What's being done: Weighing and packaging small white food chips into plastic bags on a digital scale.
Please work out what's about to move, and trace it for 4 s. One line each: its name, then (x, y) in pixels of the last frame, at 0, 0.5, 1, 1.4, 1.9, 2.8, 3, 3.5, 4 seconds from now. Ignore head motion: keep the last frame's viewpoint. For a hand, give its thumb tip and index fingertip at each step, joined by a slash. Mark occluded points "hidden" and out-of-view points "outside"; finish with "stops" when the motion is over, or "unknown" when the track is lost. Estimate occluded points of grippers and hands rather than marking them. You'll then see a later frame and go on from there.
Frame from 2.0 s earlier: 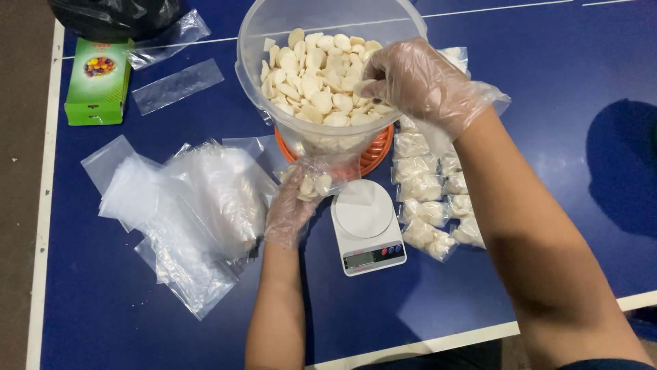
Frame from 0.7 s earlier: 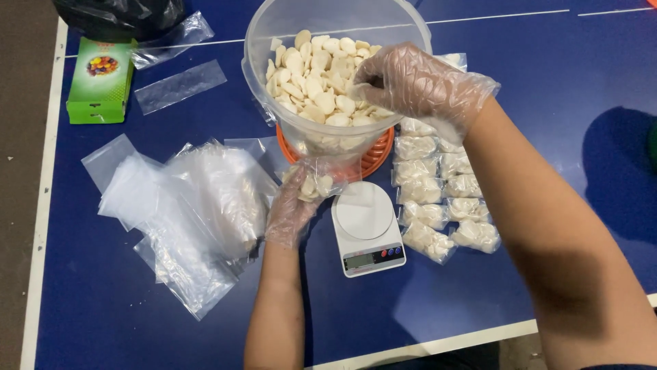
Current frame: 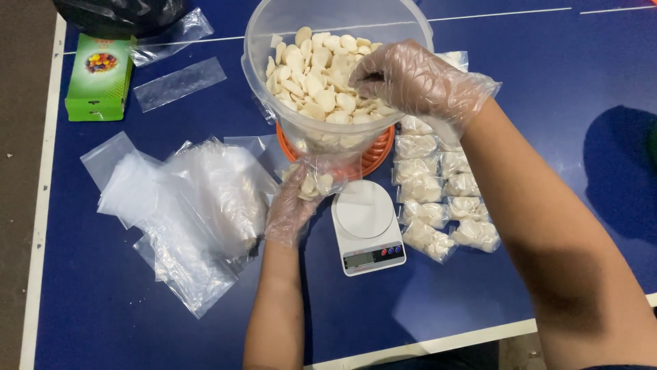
pinch of white chips: hidden hidden (372, 82) (348, 84) (394, 175) hidden hidden (394, 144) (364, 76)
left hand: (304, 165)/(315, 154) (304, 166)/(315, 153) (304, 165)/(312, 154) (304, 165)/(313, 153) (304, 161)/(314, 165) (329, 182)/(331, 174) (325, 177)/(327, 172) (300, 167)/(303, 172) (300, 168)/(306, 161)
right hand: (359, 91)/(353, 85) (362, 92)/(355, 87) (364, 95)/(354, 88) (354, 103)/(342, 77) (379, 154)/(377, 155) (326, 203)/(330, 188) (331, 199)/(335, 184) (388, 143)/(392, 136) (362, 74)/(377, 100)

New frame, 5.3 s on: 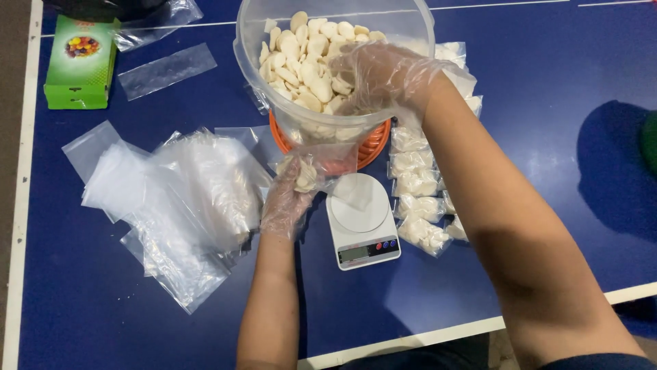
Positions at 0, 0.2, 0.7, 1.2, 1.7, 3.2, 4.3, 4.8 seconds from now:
small clear plastic bag of white chips: (310, 172) (309, 172) (308, 172) (309, 172) (325, 186) (383, 196) (387, 208) (387, 197)
left hand: (297, 161)/(301, 152) (296, 160)/(301, 153) (295, 159)/(301, 150) (291, 155)/(303, 146) (315, 182)/(319, 179) (397, 202)/(392, 179) (408, 204)/(397, 173) (397, 203)/(394, 175)
right hand: (339, 113)/(339, 71) (361, 108)/(359, 94) (374, 68)/(365, 67) unknown

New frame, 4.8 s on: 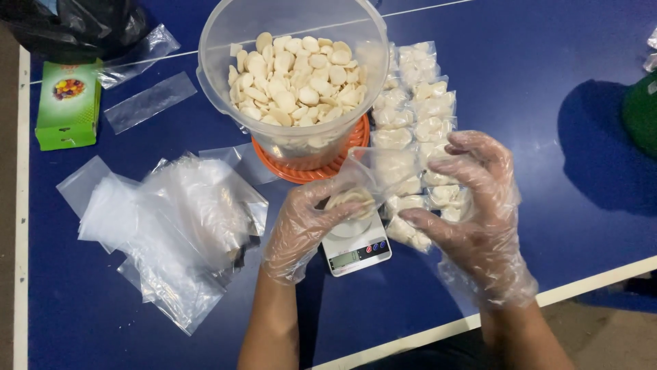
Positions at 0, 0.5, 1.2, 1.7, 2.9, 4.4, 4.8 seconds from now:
small clear plastic bag of white chips: (354, 199) (356, 203) (352, 209) (349, 213) (354, 205) (344, 217) (346, 211)
left hand: (362, 205)/(360, 177) (366, 216)/(366, 187) (361, 216)/(365, 192) (354, 200)/(353, 178) (336, 190)/(342, 184) (342, 211)/(346, 203) (292, 182)/(287, 171)
right hand: (399, 214)/(433, 164) (377, 204)/(381, 194) (399, 185)/(396, 164) (360, 212)/(361, 184) (374, 211)/(381, 199) (350, 209)/(353, 189) (471, 159)/(461, 162)

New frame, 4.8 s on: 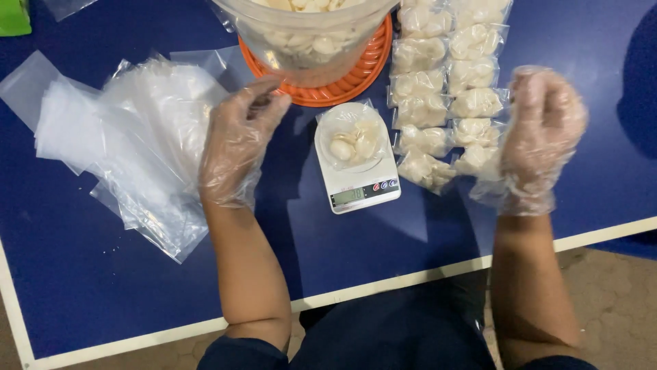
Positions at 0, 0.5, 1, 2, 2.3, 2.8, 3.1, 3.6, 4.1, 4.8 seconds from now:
small clear plastic bag of white chips: (352, 141) (352, 141) (352, 141) (360, 135) (364, 139) (358, 131) (366, 126) (318, 176) (396, 228) (428, 164)
left hand: (290, 96)/(284, 82) (260, 102)/(256, 84) (308, 129)/(293, 92) (363, 156)/(346, 105) (359, 147)/(349, 128) (344, 122)/(342, 133) (343, 121)/(333, 133) (302, 183)/(301, 181) (391, 244)/(390, 225) (445, 182)/(438, 133)
right hand: (532, 79)/(514, 84) (540, 99)/(540, 101) (543, 96)/(544, 131) (544, 101)/(538, 133) (542, 102)/(539, 134) (546, 106)/(541, 134) (550, 126)/(544, 159) (495, 191)/(497, 224) (419, 229)/(399, 195) (487, 167)/(463, 148)

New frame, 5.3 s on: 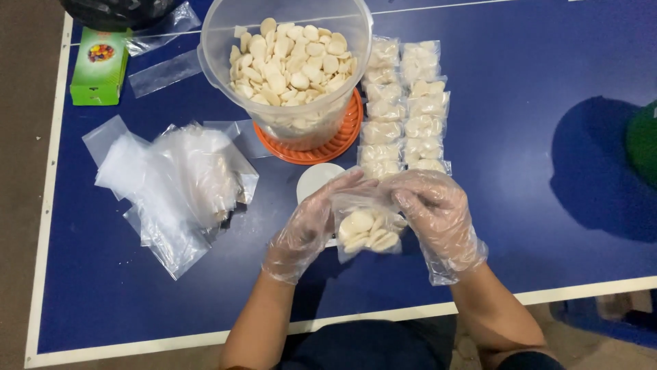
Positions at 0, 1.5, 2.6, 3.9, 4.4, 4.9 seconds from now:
small clear plastic bag of white chips: (368, 226) (356, 218) (355, 247) (365, 215) (366, 214) (362, 221)
left hand: (339, 249)/(362, 171) (340, 192)/(340, 173) (297, 169)/(298, 146) (385, 220)/(380, 207) (364, 209)/(361, 200) (380, 230)/(368, 208)
right hand: (392, 188)/(389, 190) (375, 219)/(378, 219) (341, 254)/(342, 236) (367, 215)/(364, 202) (405, 208)/(405, 211) (379, 214)/(378, 211)

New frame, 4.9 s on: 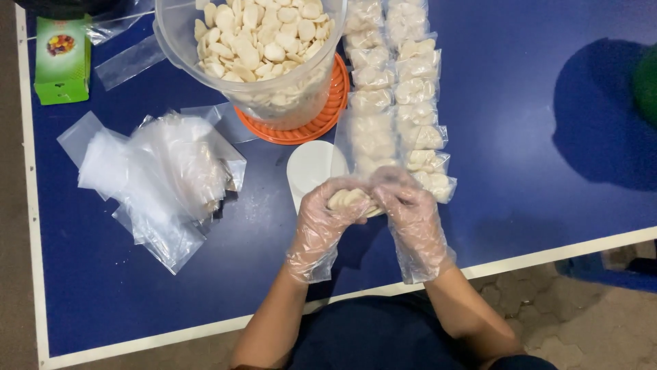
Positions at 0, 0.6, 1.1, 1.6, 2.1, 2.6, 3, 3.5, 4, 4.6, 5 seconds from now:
small clear plastic bag of white chips: (354, 196) (350, 204) (351, 208) (338, 163) (305, 133) (287, 117) (290, 115) (285, 115) (284, 115) (299, 123) (288, 117)
left hand: (374, 204)/(360, 182) (369, 212)/(358, 191) (364, 213)/(354, 195) (352, 171)/(342, 151) (310, 146)/(296, 128) (285, 130)/(265, 112) (290, 125)/(271, 111) (283, 123)/(263, 105) (280, 116)/(264, 104) (287, 130)/(267, 107) (292, 137)/(271, 104)
right hand: (372, 188)/(371, 185) (368, 185)/(369, 174) (440, 138)/(434, 131) (341, 179)/(354, 163) (314, 157)/(319, 128) (303, 143)/(304, 113) (302, 135)/(304, 95) (298, 134)/(297, 102) (289, 142)/(287, 112) (297, 151)/(292, 105) (291, 140)/(299, 121)

